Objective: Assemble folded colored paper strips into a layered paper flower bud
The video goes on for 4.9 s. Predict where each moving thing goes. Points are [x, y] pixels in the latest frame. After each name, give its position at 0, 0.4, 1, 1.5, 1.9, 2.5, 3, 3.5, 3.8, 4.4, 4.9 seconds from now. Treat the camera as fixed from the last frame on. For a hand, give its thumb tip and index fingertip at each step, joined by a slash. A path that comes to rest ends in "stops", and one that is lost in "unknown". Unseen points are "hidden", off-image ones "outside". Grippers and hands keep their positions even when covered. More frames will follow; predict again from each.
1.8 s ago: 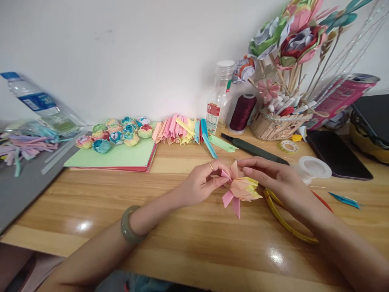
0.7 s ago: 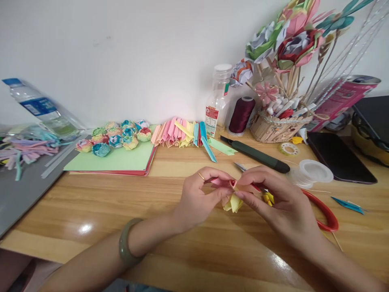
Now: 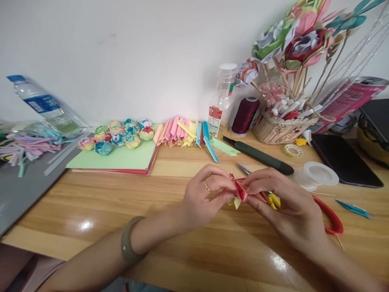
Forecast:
pink and yellow paper flower bud: [238, 194] [236, 197] [236, 197] [237, 206] [235, 214] [231, 202] [231, 204] [230, 201] stops
left hand: [238, 193]/[238, 192] [237, 193]/[232, 195] [237, 195]/[233, 197] [240, 203]/[230, 190] [243, 204]/[230, 191] [234, 191]/[229, 187] [233, 194]/[226, 188] [233, 190]/[224, 185] [234, 191]/[224, 185] [234, 187]/[226, 183] [232, 186]/[224, 185]
right hand: [243, 196]/[244, 197] [240, 197]/[246, 198] [241, 197]/[243, 201] [238, 200]/[242, 204] [237, 204]/[239, 207] [232, 190]/[233, 190] [231, 191]/[235, 191] [231, 189]/[234, 191] [232, 189]/[233, 191] [234, 186]/[233, 188] [233, 187]/[234, 191]

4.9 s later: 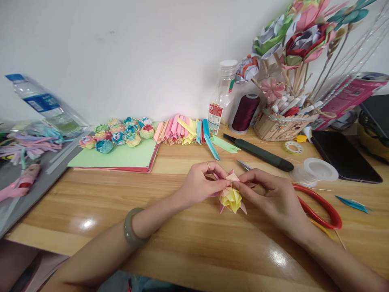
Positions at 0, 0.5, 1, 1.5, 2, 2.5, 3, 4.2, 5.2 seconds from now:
pink and yellow paper flower bud: [232, 195] [235, 198] [232, 174] [232, 172] [231, 171] [233, 171] [240, 183] [236, 190] [237, 195]
left hand: [233, 182]/[225, 181] [232, 184]/[226, 185] [226, 174]/[224, 174] [228, 182]/[230, 187] [225, 175]/[219, 178] [226, 169]/[216, 173] [230, 172]/[217, 168] [237, 183]/[237, 179] [238, 187]/[238, 180]
right hand: [234, 183]/[235, 188] [239, 185]/[233, 186] [254, 174]/[251, 173] [235, 181]/[236, 185] [233, 179]/[236, 186] [235, 178]/[239, 186] [264, 161]/[264, 161] [241, 184]/[243, 178] [242, 187]/[248, 183]

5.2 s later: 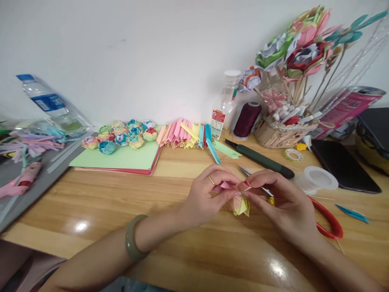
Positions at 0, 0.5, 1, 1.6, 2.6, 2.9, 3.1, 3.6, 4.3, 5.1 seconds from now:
pink and yellow paper flower bud: [239, 200] [238, 201] [238, 202] [238, 208] [236, 206] [231, 207] [231, 206] [231, 206] [233, 175] [236, 180]
left hand: [240, 192]/[240, 185] [240, 193]/[242, 187] [243, 198]/[238, 194] [242, 198]/[234, 190] [242, 193]/[232, 188] [239, 197]/[231, 188] [241, 197]/[230, 188] [232, 193]/[228, 192] [232, 179]/[228, 177] [230, 177]/[225, 178]
right hand: [244, 192]/[250, 189] [243, 193]/[249, 190] [241, 196]/[247, 195] [239, 194]/[247, 193] [237, 194]/[239, 192] [236, 195]/[236, 194] [234, 196]/[235, 194] [235, 195]/[234, 196] [253, 181]/[250, 183] [246, 183]/[246, 191]

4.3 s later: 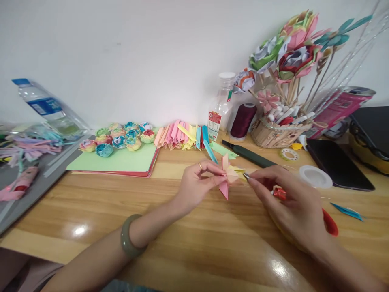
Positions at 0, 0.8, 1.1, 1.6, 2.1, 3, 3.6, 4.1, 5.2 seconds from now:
pink and yellow paper flower bud: [229, 175] [232, 181] [233, 181] [245, 193] [235, 186] [232, 185] [233, 187] [234, 189] [233, 195]
left hand: [228, 179]/[224, 178] [226, 178]/[221, 179] [225, 177]/[221, 177] [227, 181]/[222, 181] [222, 179]/[214, 179] [232, 189]/[234, 184] [231, 192]/[234, 189] [233, 197]/[234, 194] [236, 197]/[231, 198]
right hand: [248, 181]/[246, 183] [241, 183]/[243, 191] [243, 182]/[245, 190] [255, 167]/[247, 168] [247, 174]/[240, 167] [239, 194]/[233, 185] [240, 195]/[235, 190] [242, 197]/[239, 200] [240, 199]/[237, 198]

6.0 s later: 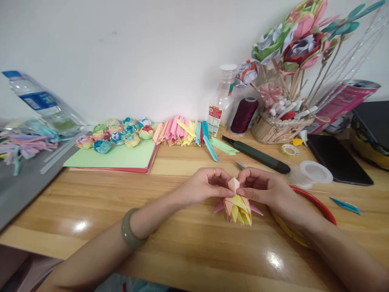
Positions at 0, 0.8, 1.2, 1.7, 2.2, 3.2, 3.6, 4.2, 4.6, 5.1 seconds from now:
pink and yellow paper flower bud: [237, 204] [238, 204] [239, 207] [231, 201] [230, 198] [230, 178] [231, 179] [231, 173] [233, 189] [236, 185]
left hand: [242, 195]/[232, 190] [239, 193]/[231, 186] [239, 196]/[231, 189] [235, 190]/[227, 188] [230, 184]/[227, 188] [224, 178]/[229, 179] [224, 176]/[226, 177] [223, 181]/[230, 182] [232, 191]/[237, 194] [227, 173]/[224, 175]
right hand: [235, 190]/[240, 188] [235, 189]/[240, 186] [236, 191]/[242, 191] [230, 188]/[237, 190] [236, 187]/[235, 188] [236, 178]/[239, 187] [239, 179]/[240, 187] [247, 182]/[248, 178] [236, 190]/[233, 187] [254, 182]/[244, 177]

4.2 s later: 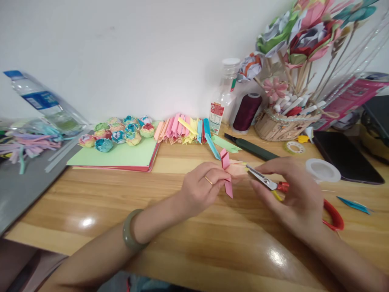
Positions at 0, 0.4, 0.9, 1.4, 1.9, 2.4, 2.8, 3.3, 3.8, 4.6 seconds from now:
pink and yellow paper flower bud: [233, 171] [236, 188] [239, 183] [237, 175] [242, 173] [241, 177] [236, 179] [228, 179] [244, 186] [241, 184]
left hand: [225, 180]/[232, 181] [235, 190]/[240, 193] [229, 172]/[226, 174] [227, 166]/[220, 164] [233, 173]/[238, 158] [238, 176]/[242, 164] [226, 163]/[221, 143] [230, 166]/[224, 163] [241, 192]/[248, 188] [237, 191]/[245, 186]
right hand: [250, 181]/[252, 176] [239, 188]/[236, 186] [258, 180]/[248, 176] [241, 189]/[236, 161] [247, 179]/[245, 165] [247, 182]/[241, 169] [248, 179]/[243, 169] [241, 180]/[237, 179] [252, 194]/[247, 189] [249, 191]/[245, 190]

